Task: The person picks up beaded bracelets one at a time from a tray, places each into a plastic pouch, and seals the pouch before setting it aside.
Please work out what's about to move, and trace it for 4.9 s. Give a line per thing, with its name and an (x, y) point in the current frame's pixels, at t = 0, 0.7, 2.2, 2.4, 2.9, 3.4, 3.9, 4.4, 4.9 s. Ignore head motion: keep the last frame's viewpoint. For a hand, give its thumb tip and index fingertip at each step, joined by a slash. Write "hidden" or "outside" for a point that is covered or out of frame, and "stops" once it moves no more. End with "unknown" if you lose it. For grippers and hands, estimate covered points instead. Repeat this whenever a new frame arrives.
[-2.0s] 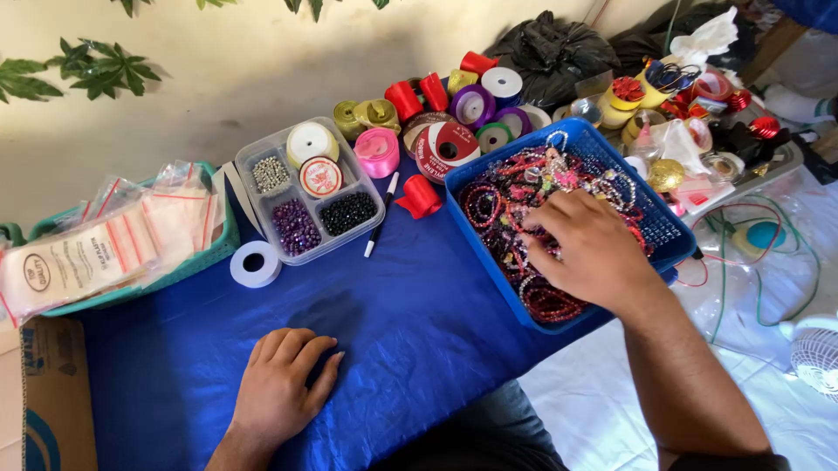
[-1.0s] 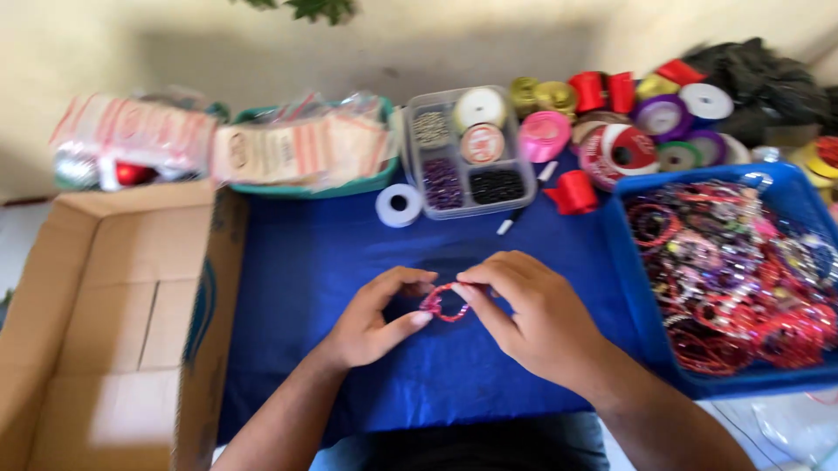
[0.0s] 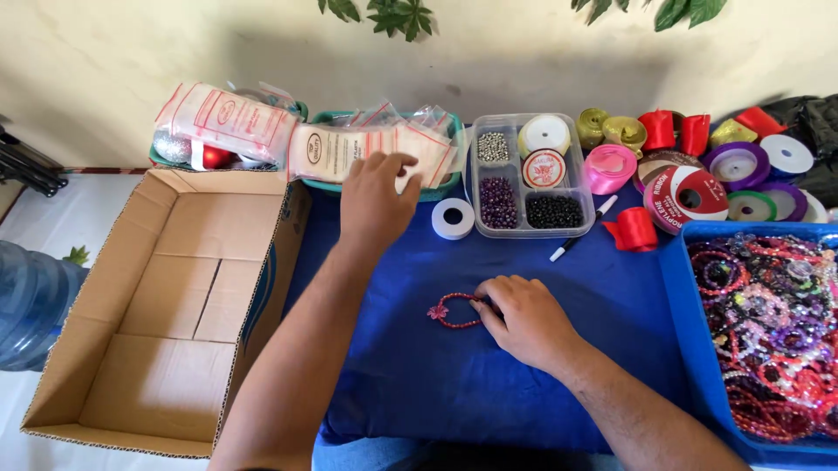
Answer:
red bead bracelet with pink charm: (457, 310) (457, 310) (457, 310) (457, 310) (483, 266) (475, 286) (480, 287) (474, 291) (467, 285)
clear zip pouch: hidden hidden (447, 312) (444, 282) (441, 278) (450, 311) (459, 319) (464, 310) (462, 298)
left hand: (417, 178)/(412, 163) (431, 146)/(427, 137) (461, 299)/(466, 274) (447, 270)/(446, 237) (443, 268)/(446, 237) (459, 310)/(469, 272) (466, 303)/(467, 281) (469, 294)/(466, 271) (462, 280)/(458, 255)
right hand: (475, 309)/(483, 302) (476, 311)/(483, 303) (484, 284)/(478, 278) (475, 309)/(476, 269) (495, 275)/(506, 271) (490, 292)/(497, 281) (497, 287)/(497, 266) (497, 282)/(493, 276) (487, 295)/(499, 254)

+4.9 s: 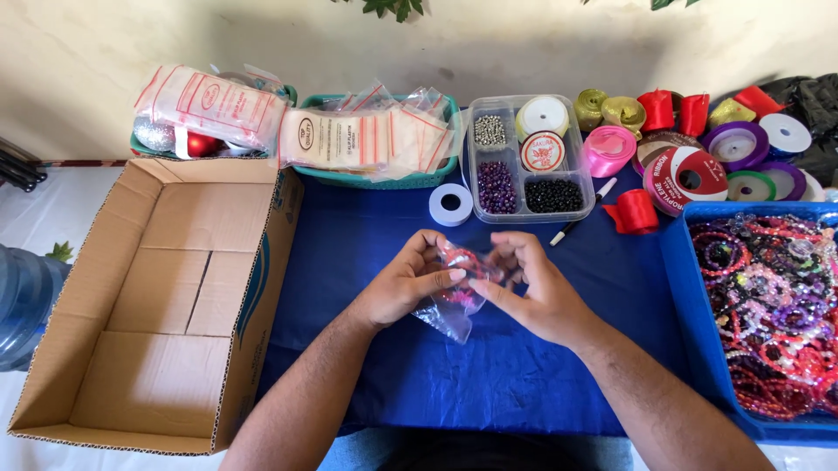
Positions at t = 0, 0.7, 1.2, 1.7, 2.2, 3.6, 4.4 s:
red bead bracelet with pink charm: (461, 279) (462, 280) (465, 298) (463, 303) (474, 317) (452, 317) (446, 304)
clear zip pouch: (456, 292) (469, 277) (472, 285) (471, 290) (480, 308) (461, 307) (453, 292)
left hand: (455, 273)/(450, 249) (469, 312)/(473, 262) (455, 267)/(465, 264) (447, 257)/(448, 262) (456, 268)/(465, 275) (440, 269)/(438, 276) (442, 259)/(433, 256)
right hand: (481, 288)/(492, 247) (502, 267)/(499, 269) (502, 260)/(499, 264) (500, 262)/(498, 266) (480, 276)/(473, 272) (489, 276)/(488, 283) (462, 323)/(461, 290)

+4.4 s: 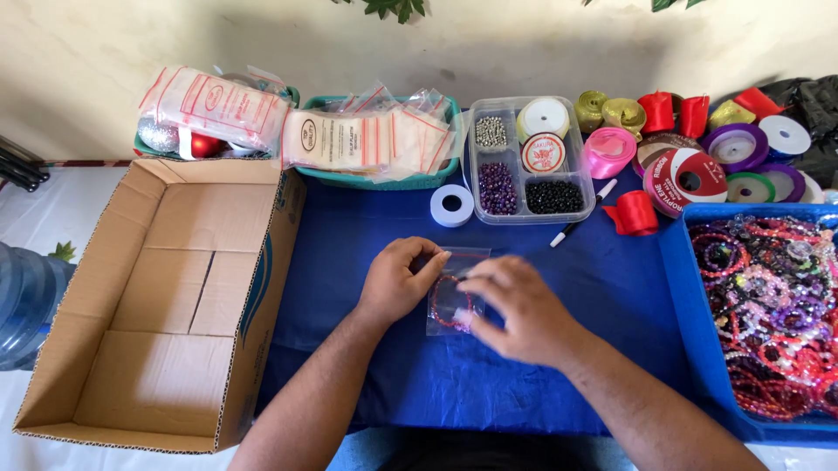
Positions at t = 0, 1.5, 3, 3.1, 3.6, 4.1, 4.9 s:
red bead bracelet with pink charm: (450, 302) (335, 238) stops
clear zip pouch: (457, 290) (338, 234) stops
plain red bead bracelet: hidden hidden (482, 294) (476, 296) (467, 303) (467, 303) (465, 295)
left hand: (446, 258)/(437, 255) (497, 341)/(488, 312) (463, 296)/(455, 288) (459, 300)/(447, 294) (424, 212)/(412, 209) (396, 169)/(401, 160) (425, 228)/(454, 239)
right hand: (465, 321)/(465, 289) (477, 204)/(481, 181) (501, 289)/(504, 277) (492, 294)/(495, 284) (483, 299)/(487, 288) (482, 300)/(486, 289) (470, 314)/(479, 285)

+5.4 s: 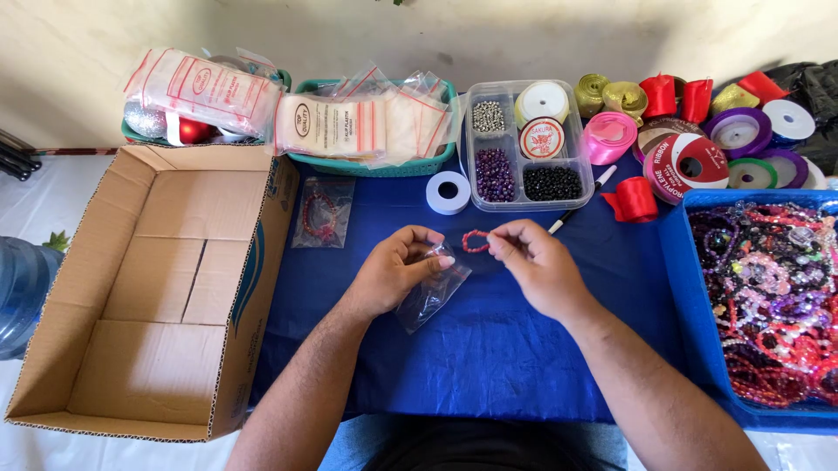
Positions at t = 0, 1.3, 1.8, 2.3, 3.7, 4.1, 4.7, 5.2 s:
plain red bead bracelet: (478, 242) (460, 289) (459, 281) (465, 300) (476, 310) (474, 322) (469, 321) (459, 307)
clear zip pouch: (432, 288) (456, 295) (459, 281) (467, 285) (476, 301) (474, 310) (472, 307) (463, 293)
left hand: (445, 259)/(440, 241) (458, 267)/(456, 246) (451, 252)/(445, 241) (446, 248)/(450, 253) (460, 263)/(465, 271) (457, 263)/(465, 274) (458, 263)/(459, 272) (448, 248)/(446, 259)
right hand: (494, 246)/(495, 242) (487, 266)/(478, 262) (490, 254)/(492, 256) (493, 251)/(491, 254) (478, 267)/(476, 270) (475, 266)/(471, 270) (474, 272)/(473, 274) (492, 267)/(490, 272)

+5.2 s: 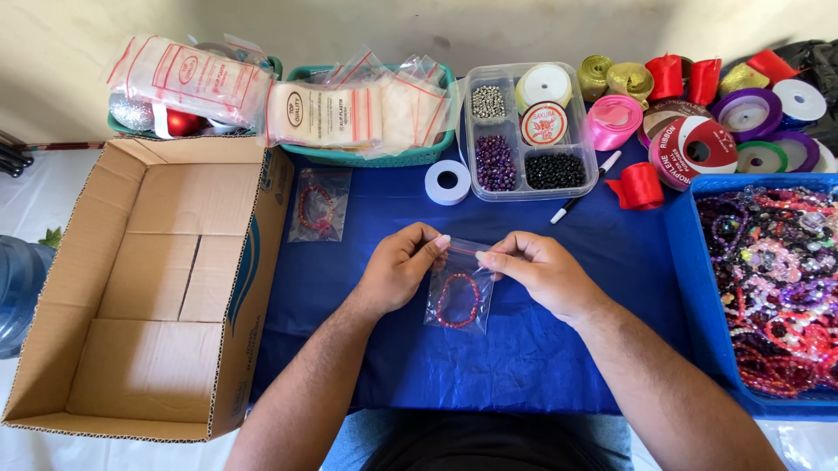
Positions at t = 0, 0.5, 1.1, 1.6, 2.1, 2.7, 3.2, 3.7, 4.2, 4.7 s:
plain red bead bracelet: (457, 300) (461, 296) (374, 239) (322, 217) stops
clear zip pouch: (461, 285) (463, 279) (376, 226) (320, 209) (330, 207) stops
purple bead bracelet: hidden hidden hidden hidden hidden outside outside (655, 286) (473, 295) (479, 299)
left hand: (445, 240)/(443, 251) (439, 238)/(445, 248) (478, 291)/(467, 246) (478, 297)/(480, 245) (479, 292)/(475, 283) (479, 295)/(477, 241) (473, 292)/(468, 237) (483, 290)/(477, 253) (477, 282)/(471, 261) (432, 150)/(422, 139)
right hand: (490, 258)/(488, 264) (475, 285)/(489, 255) (384, 226)/(394, 199) (327, 206)/(342, 177) (425, 264)/(452, 259) outside outside (680, 288)/(689, 264) (491, 287)/(497, 276) (486, 292)/(495, 279)

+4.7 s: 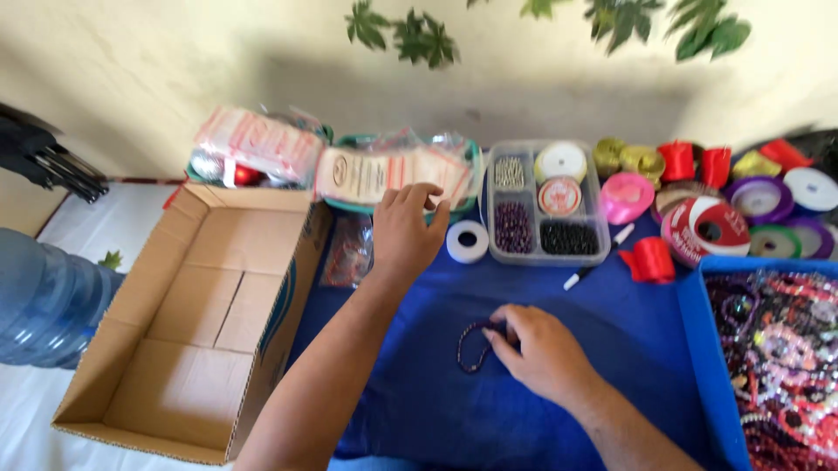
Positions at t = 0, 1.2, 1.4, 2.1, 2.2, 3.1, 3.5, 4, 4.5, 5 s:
purple bead bracelet: (479, 345) (484, 341) (484, 341) (484, 341) (484, 341) (484, 341) (484, 341) (483, 341) (503, 308) (500, 324)
clear zip pouch: hidden (445, 330) (442, 336) (452, 335) (454, 339) (458, 329) (457, 333) (453, 323) (457, 324) (466, 350)
left hand: (445, 203)/(437, 193) (460, 304)/(452, 307) (461, 313)/(457, 314) (467, 307)/(465, 314) (467, 309)/(466, 317) (471, 310)/(455, 313) (479, 338)/(463, 306) (466, 310)/(455, 298) (465, 317)/(458, 293) (479, 342)/(481, 318)
right hand: (487, 339)/(497, 327) (482, 362)/(498, 343) (488, 356)/(499, 339) (481, 338)/(486, 324) (481, 337)/(482, 321) (492, 318)/(494, 317) (490, 322)/(490, 323) (493, 356)/(495, 332) (514, 315)/(517, 308) (496, 334)/(494, 315)

